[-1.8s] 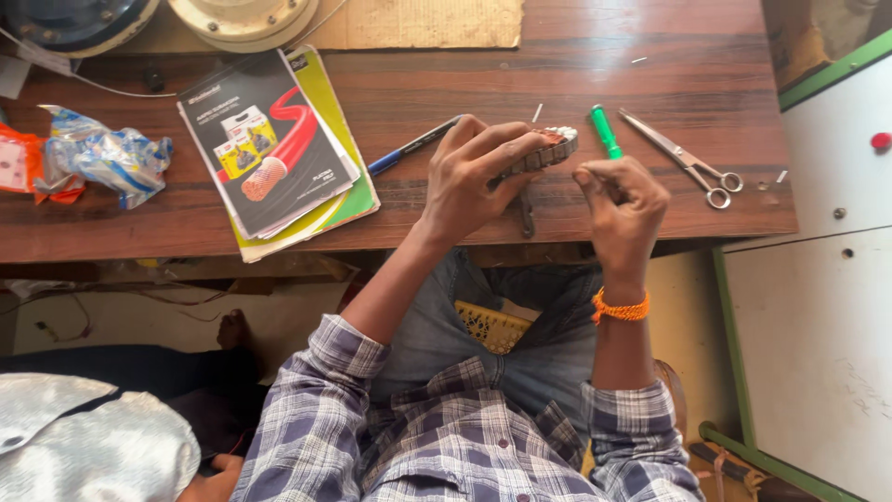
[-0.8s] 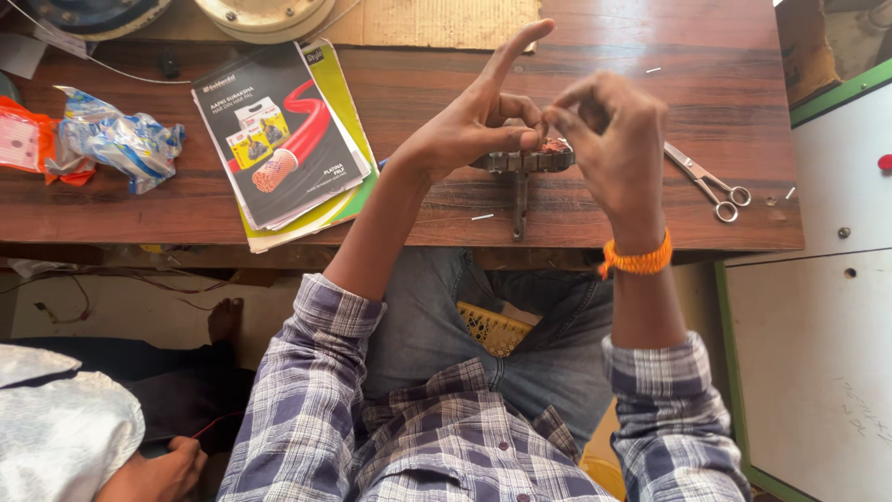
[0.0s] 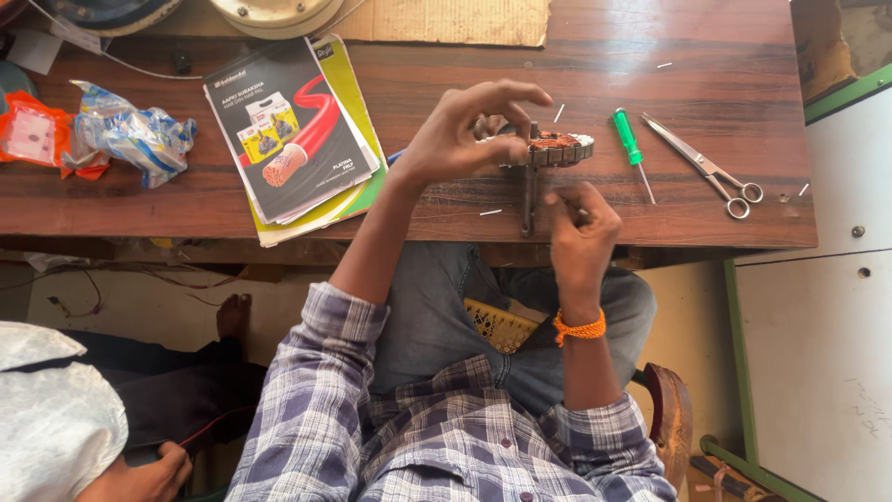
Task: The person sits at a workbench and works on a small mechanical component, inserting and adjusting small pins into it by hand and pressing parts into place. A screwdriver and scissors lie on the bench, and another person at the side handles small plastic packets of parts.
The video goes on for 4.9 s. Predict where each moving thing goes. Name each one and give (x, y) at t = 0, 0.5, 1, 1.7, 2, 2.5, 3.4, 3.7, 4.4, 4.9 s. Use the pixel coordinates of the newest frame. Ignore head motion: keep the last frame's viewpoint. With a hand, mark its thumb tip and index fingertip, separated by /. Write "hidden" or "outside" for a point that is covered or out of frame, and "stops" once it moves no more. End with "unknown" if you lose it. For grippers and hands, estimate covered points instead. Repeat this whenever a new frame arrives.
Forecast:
copper-wound fan stator with shaft: (538, 151) (551, 156) (542, 160) (536, 161) (543, 158) (557, 157) (536, 156) (524, 158) (552, 160) (549, 160)
left hand: (533, 160)/(548, 99) (557, 169)/(564, 135) (564, 174)/(553, 127) (556, 145)/(549, 27) (534, 152)/(540, 51) (572, 172)/(585, 133) (564, 137)/(537, 26) (539, 145)/(529, 27) (559, 178)/(571, 140) (560, 175)/(568, 133)
right hand: (549, 191)/(550, 199) (607, 147)/(619, 155) (566, 103)/(579, 109) (562, 107)/(577, 110) (546, 181)/(556, 185) (602, 167)/(610, 171) (554, 102)/(573, 100) (538, 150)/(551, 153) (601, 189)/(603, 190) (579, 123)/(584, 124)

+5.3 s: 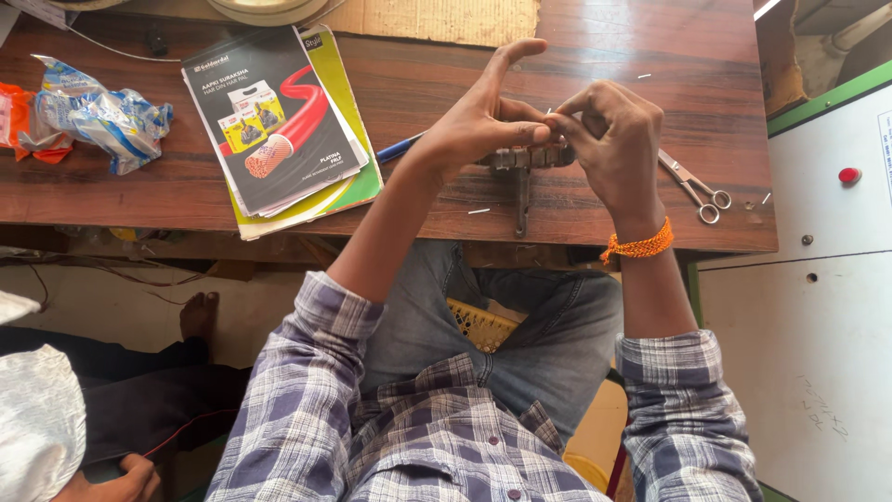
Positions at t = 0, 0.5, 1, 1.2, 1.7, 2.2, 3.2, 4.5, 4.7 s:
left hand: (551, 137)/(542, 40) (530, 150)/(540, 54) (548, 178)/(552, 132) (545, 175)/(545, 136) (549, 175)/(544, 136) (550, 148)/(541, 123) (512, 139)/(535, 42) (540, 177)/(542, 136) (545, 181)/(544, 140)
right hand: (547, 112)/(564, 112) (529, 181)/(533, 190) (573, 189)/(575, 193) (615, 162)/(623, 172) (565, 101)/(577, 107) (556, 96)/(567, 103) (529, 176)/(538, 179) (556, 149)/(561, 149) (557, 127)/(559, 129)

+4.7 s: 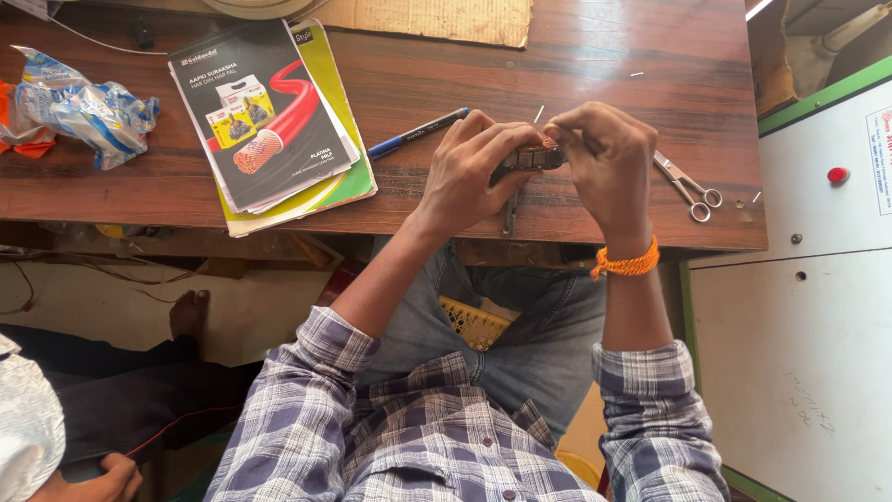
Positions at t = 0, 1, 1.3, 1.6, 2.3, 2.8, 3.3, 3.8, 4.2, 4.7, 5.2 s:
left hand: (537, 178)/(536, 137) (516, 140)/(540, 69) (542, 179)/(549, 137) (545, 173)/(544, 139) (547, 167)/(543, 129) (535, 144)/(541, 30) (521, 156)/(541, 85) (535, 176)/(541, 137) (539, 182)/(538, 130) (523, 145)/(527, 29) (527, 185)/(550, 130)
right hand: (549, 124)/(551, 126) (519, 189)/(525, 198) (563, 187)/(572, 189) (572, 156)/(585, 159) (549, 118)/(566, 123) (527, 118)/(549, 121) (526, 196)/(528, 208) (583, 165)/(594, 167) (545, 115)/(559, 116) (540, 125)/(559, 130) (534, 208)/(540, 218)

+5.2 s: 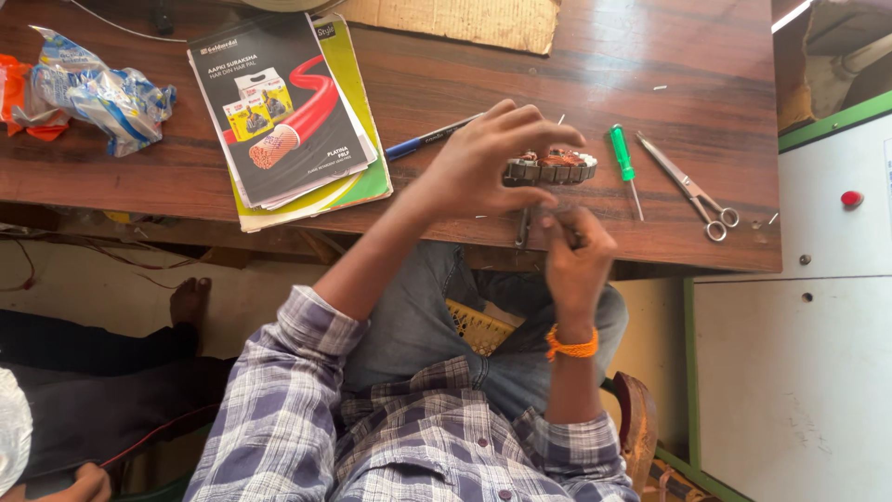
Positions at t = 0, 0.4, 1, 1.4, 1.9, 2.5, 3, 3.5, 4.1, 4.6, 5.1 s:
left hand: (542, 192)/(570, 139) (550, 185)/(561, 149) (557, 188)/(560, 149) (567, 162)/(544, 78) (542, 157)/(564, 58) (551, 189)/(560, 141) (535, 174)/(550, 140) (560, 141)/(554, 22) (579, 143)/(596, 10) (536, 142)/(568, 36) (547, 183)/(569, 144)
right hand: (546, 214)/(551, 225) (618, 162)/(630, 163) (589, 118)/(599, 122) (560, 101)/(567, 100) (542, 175)/(558, 175) (593, 194)/(601, 199) (574, 135)/(579, 134) (564, 111)/(573, 107) (572, 104)/(586, 111) (525, 195)/(528, 204) (603, 196)/(604, 198)

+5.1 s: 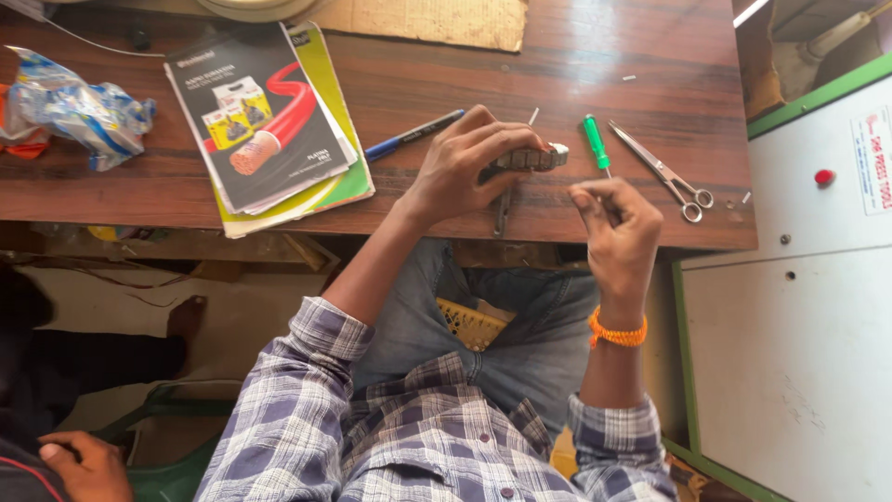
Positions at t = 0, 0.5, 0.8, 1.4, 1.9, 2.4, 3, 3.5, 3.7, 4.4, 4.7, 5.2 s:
left hand: (523, 181)/(539, 142) (528, 179)/(541, 133) (532, 178)/(535, 135) (527, 138)/(527, 22) (521, 176)/(541, 136) (537, 175)/(546, 139) (541, 134)/(528, 59) (522, 146)/(537, 52) (523, 164)/(541, 100) (534, 180)/(537, 136) (536, 159)/(519, 71) (524, 149)/(533, 38)
right hand: (576, 190)/(577, 192) (552, 113)/(560, 115) (562, 118)/(572, 124) (541, 117)/(558, 120) (525, 202)/(528, 208) (562, 135)/(570, 135) (539, 109)/(560, 109) (520, 182)/(527, 192) (531, 192)/(525, 197) (555, 136)/(568, 133) (540, 122)/(556, 121) (537, 142)/(547, 146)

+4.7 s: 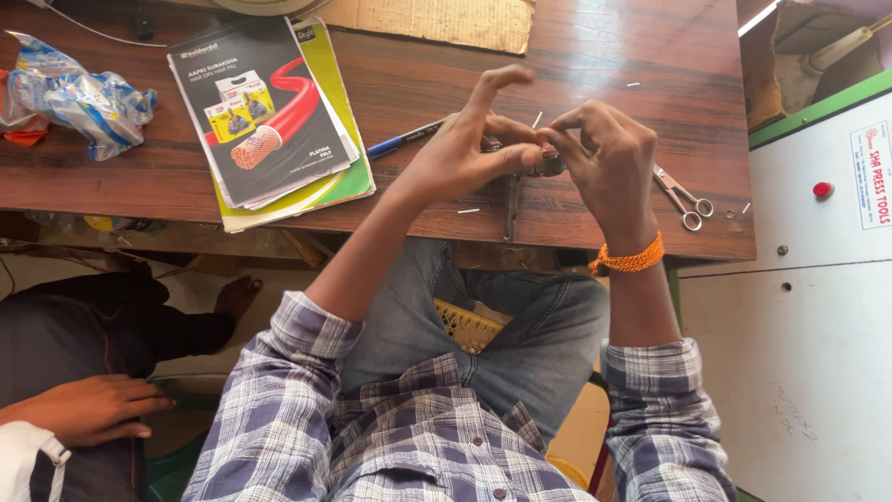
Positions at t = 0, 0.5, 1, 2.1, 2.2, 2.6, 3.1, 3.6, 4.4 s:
copper-wound fan stator with shaft: (527, 160) (511, 164) (526, 166) (526, 164) (524, 162) (517, 159) (519, 159) (521, 160) (512, 171)
left hand: (537, 165)/(521, 77) (525, 154)/(537, 45) (532, 194)/(545, 140) (540, 184)/(540, 141) (533, 188)/(534, 141) (540, 129)/(530, 87) (517, 141)/(526, 107) (526, 147)/(531, 123) (418, 202)/(445, 158)
right hand: (541, 128)/(557, 128) (538, 148)/(548, 152) (554, 205)/(550, 207) (563, 126)/(576, 132) (550, 111)/(564, 114) (537, 99)/(564, 100) (541, 171)/(557, 164) (525, 203)/(525, 208) (588, 298)/(569, 301)

